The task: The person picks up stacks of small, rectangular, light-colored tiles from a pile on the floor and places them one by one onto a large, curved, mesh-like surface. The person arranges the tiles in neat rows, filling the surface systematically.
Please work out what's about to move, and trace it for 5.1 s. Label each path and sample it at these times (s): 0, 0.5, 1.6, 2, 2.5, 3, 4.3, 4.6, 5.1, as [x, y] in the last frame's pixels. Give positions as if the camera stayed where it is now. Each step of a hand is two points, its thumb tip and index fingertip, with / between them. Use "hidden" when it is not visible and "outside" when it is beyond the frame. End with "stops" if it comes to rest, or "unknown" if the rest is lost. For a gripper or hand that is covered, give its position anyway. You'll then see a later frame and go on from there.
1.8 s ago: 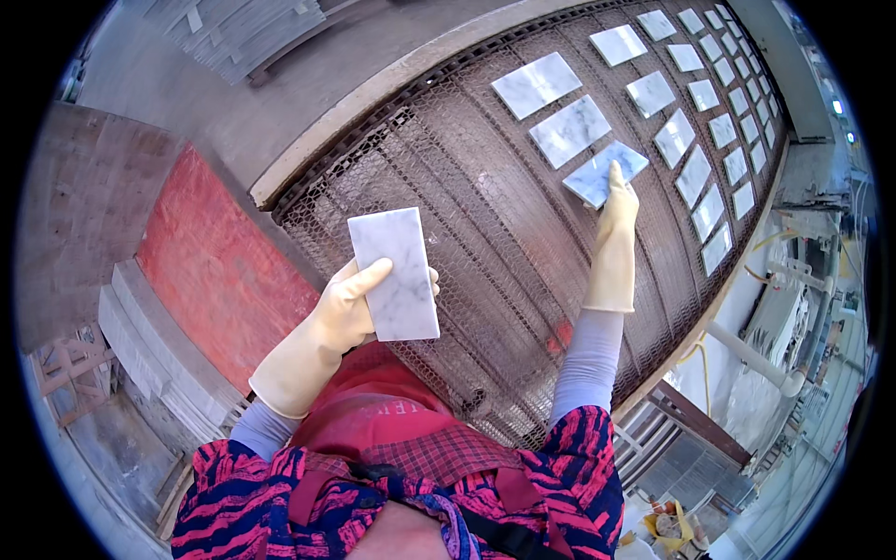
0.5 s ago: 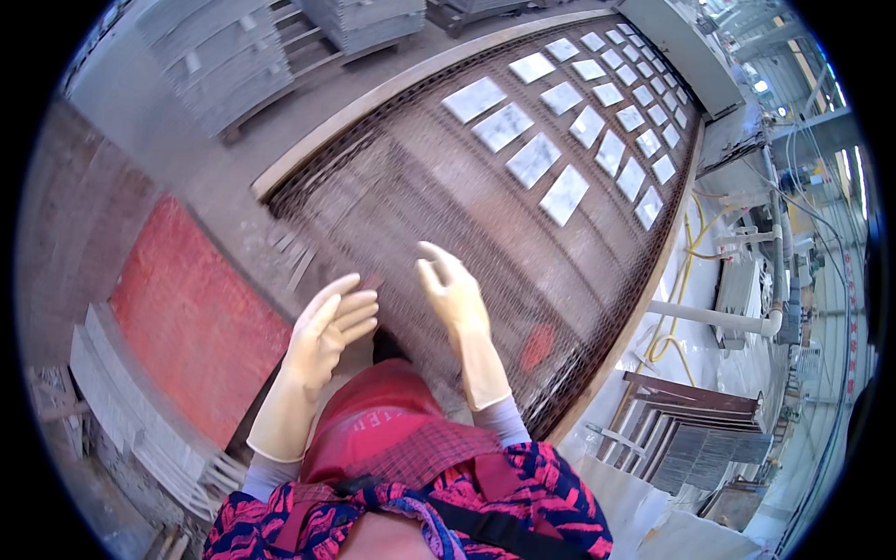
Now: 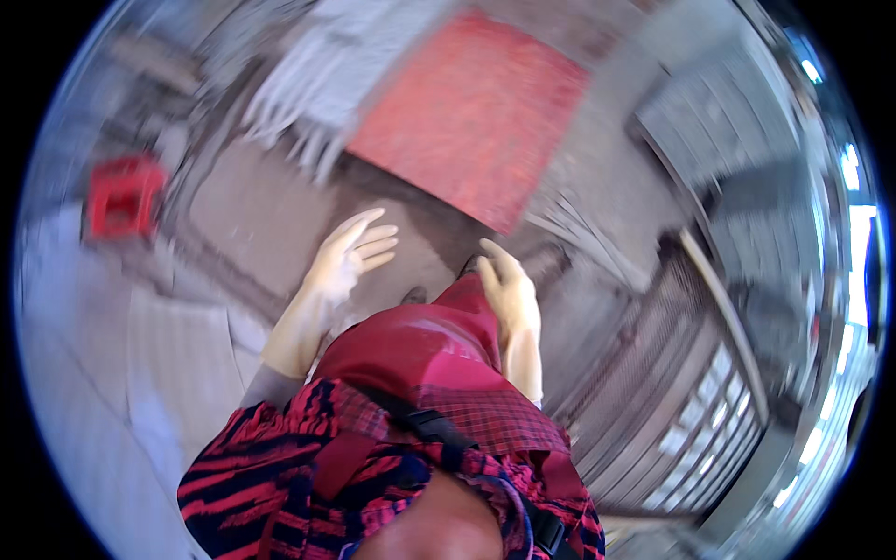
stack of marble tiles: hidden [325, 18] [326, 25] [316, 25] [297, 44] [242, 66] [629, 298] [710, 353] [678, 370]
white marble tile: hidden hidden hidden hidden hidden hidden [620, 338] [657, 425] [675, 469]
left hand: [362, 221]/[382, 213] [313, 186]/[330, 186] [219, 158]/[227, 162] [230, 148]/[237, 149] [243, 132]/[252, 131] [268, 116]/[285, 124] [586, 225]/[588, 263] [688, 289]/[669, 313] [692, 332]/[666, 344]
right hand: [484, 260]/[490, 240] [419, 165]/[426, 155] [343, 44]/[372, 28] [339, 52]/[350, 25] [314, 77]/[342, 65] [266, 123]/[304, 119] [623, 350]/[615, 340] [656, 435]/[647, 429] [674, 474]/[666, 472]

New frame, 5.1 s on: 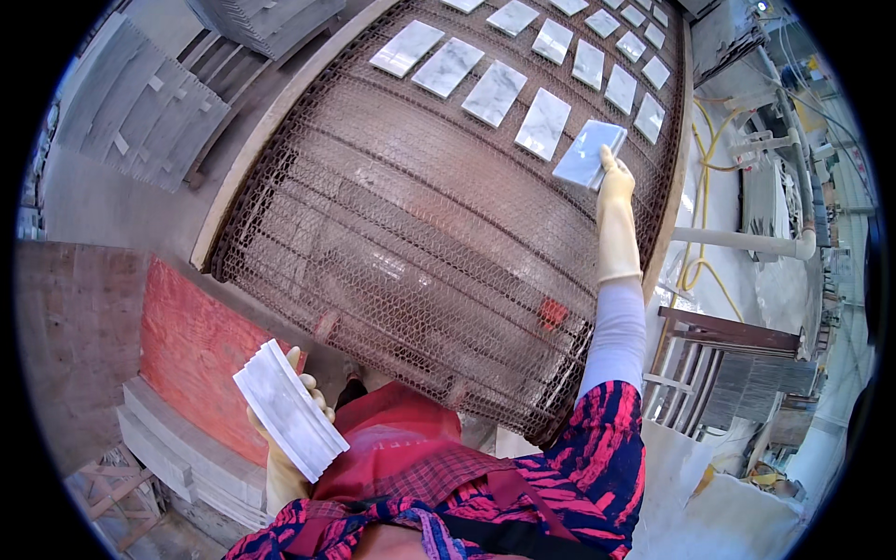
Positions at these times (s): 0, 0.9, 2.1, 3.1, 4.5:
stack of marble tiles: [290, 409] [329, 389] [291, 418] [317, 387] [327, 392]
left hand: [238, 401]/[293, 350] [273, 383]/[334, 328] [256, 418]/[294, 389] [277, 373]/[319, 357] [299, 378]/[352, 351]
right hand: [602, 148]/[597, 155] [537, 234]/[536, 227] [370, 122]/[374, 128] [324, 381]/[331, 355] [422, 337]/[422, 330]

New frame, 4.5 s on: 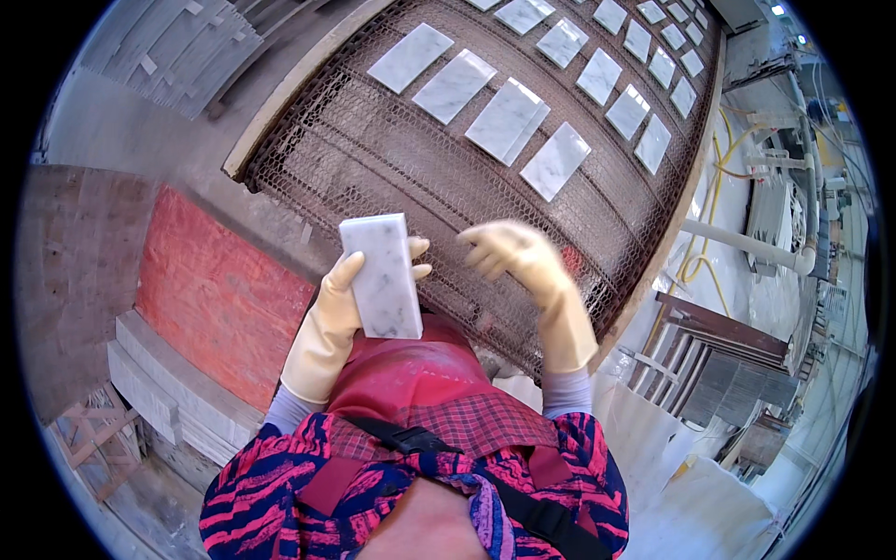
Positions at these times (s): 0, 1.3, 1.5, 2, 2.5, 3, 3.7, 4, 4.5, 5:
white marble tile: [504, 118] [504, 118] [504, 118] [504, 118] [511, 107] [388, 125] [332, 143] [322, 153] [322, 153] hidden
dark-veined marble tile: hidden [511, 189] [497, 197] [602, 232] [618, 225] [624, 223] [624, 223] [624, 223] hidden hidden
left hand: [356, 251]/[412, 237] [494, 187]/[496, 182] [481, 191]/[485, 187] [522, 151]/[518, 121] [512, 130]/[508, 90] [387, 154]/[367, 113] [333, 175]/[335, 138] [338, 267]/[333, 236] [304, 443]/[291, 433] [310, 474]/[300, 473]
right hand: [488, 230]/[481, 230] [614, 207]/[608, 207] [609, 210]/[609, 209] [607, 245]/[606, 239] [624, 233]/[624, 230] [633, 244]/[643, 242] [549, 234]/[556, 214] [476, 258]/[478, 233] [268, 434]/[257, 418] [250, 472]/[243, 464]

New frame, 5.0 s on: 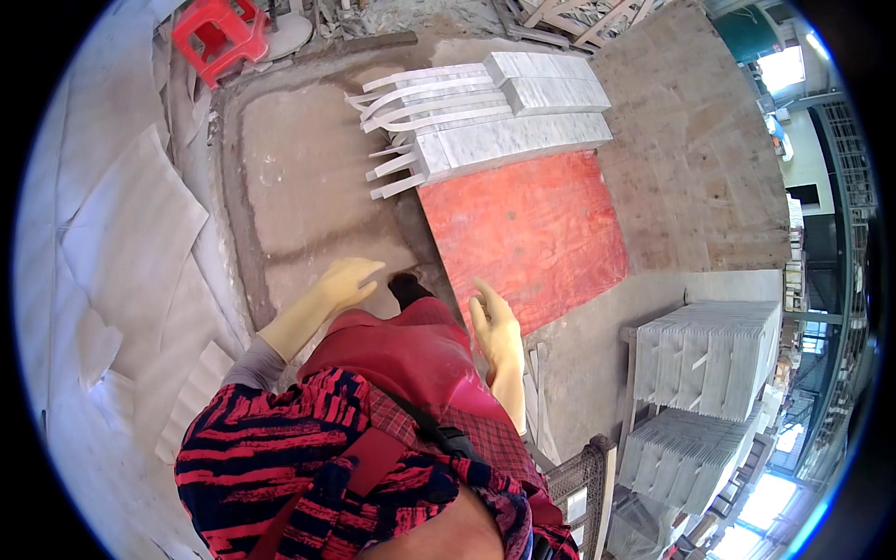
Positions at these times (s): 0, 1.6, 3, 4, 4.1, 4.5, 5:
stack of marble tiles: hidden [507, 72] [508, 71] [458, 78] [438, 86] [407, 190] [437, 357]
left hand: [374, 283]/[381, 265] [496, 68]/[514, 70] [486, 71]/[508, 70] [449, 80]/[461, 69] [433, 90]/[441, 80] [402, 173]/[410, 199] [452, 350]/[437, 366]
right hand: [477, 300]/[482, 282] [449, 183]/[443, 197] [425, 183]/[410, 194] [385, 232]/[363, 240] [358, 247]/[336, 253] [376, 290]/[373, 296] [427, 375]/[423, 369]

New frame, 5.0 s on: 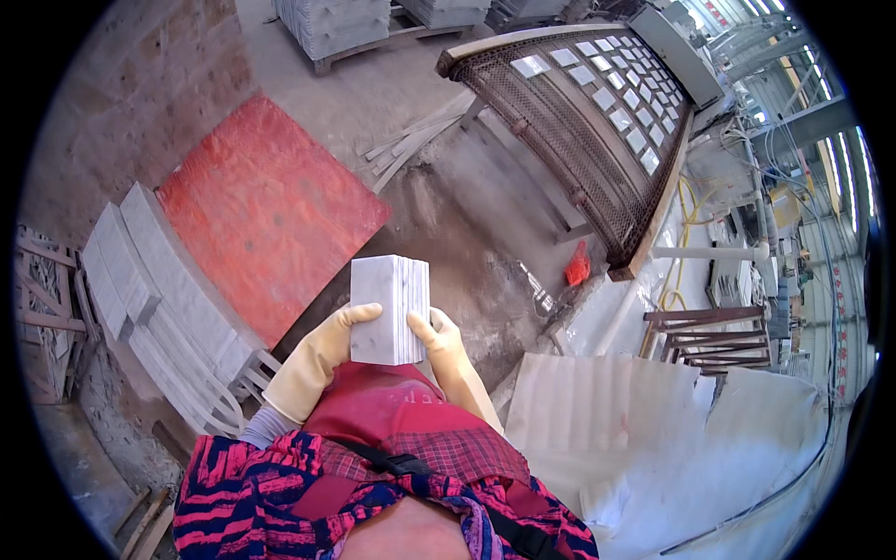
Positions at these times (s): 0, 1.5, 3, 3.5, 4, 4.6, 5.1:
stack of marble tiles: [389, 309] [485, 119] [563, 106] [546, 111] [558, 106] [553, 130] [552, 125]
white marble tile: hidden hidden hidden hidden hidden [609, 157] [632, 180]
left hand: [376, 307]/[398, 303] [478, 111]/[483, 118] [570, 92]/[571, 112] [545, 101]/[552, 118] [563, 96]/[561, 115] [549, 117]/[556, 136] [550, 111]/[550, 128]
right hand: [409, 316]/[408, 309] [565, 80]/[562, 86] [575, 110]/[563, 114] [620, 148]/[615, 153] [582, 130]/[570, 134] [619, 156]/[610, 162] [634, 178]/[635, 185]

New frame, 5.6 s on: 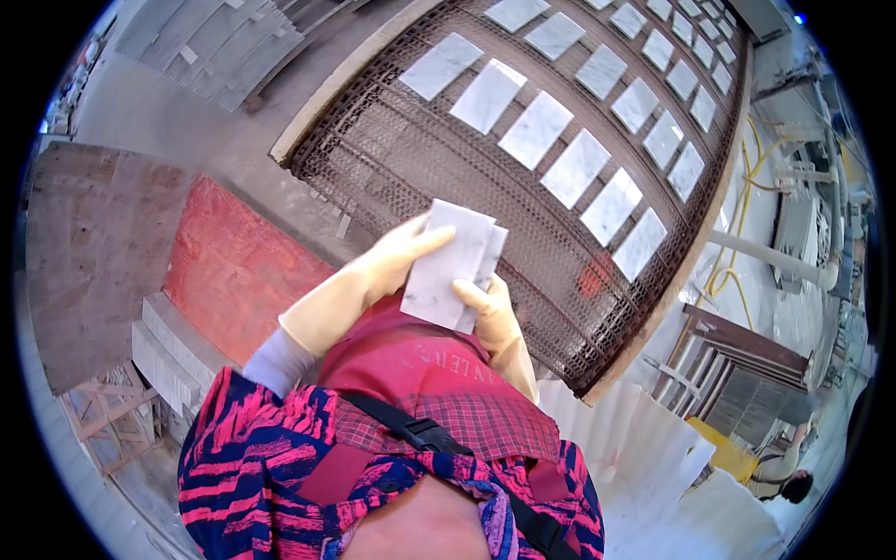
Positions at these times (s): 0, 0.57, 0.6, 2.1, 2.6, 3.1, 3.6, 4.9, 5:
stack of marble tiles: [452, 266] [480, 259] [477, 253] hidden hidden hidden hidden hidden hidden
white marble tile: hidden hidden hidden [356, 180] [356, 180] [378, 171] [367, 178] hidden hidden
white marble tile: hidden hidden hidden [375, 166] [437, 227] [464, 244] [464, 240] hidden hidden
left hand: [447, 222]/[461, 208] [446, 91]/[439, 67] [446, 92]/[438, 68] [372, 196]/[363, 155] [419, 263]/[414, 213] [374, 208]/[372, 171] [363, 210]/[351, 176] [294, 507]/[279, 507] [297, 515]/[285, 518]
right hand: [456, 285]/[448, 262] [481, 264]/[482, 255] [478, 260]/[480, 252] [419, 217]/[436, 211] [435, 239]/[436, 231] [471, 247]/[475, 237] [476, 244]/[476, 234] [285, 477]/[274, 462] [279, 490]/[268, 477]

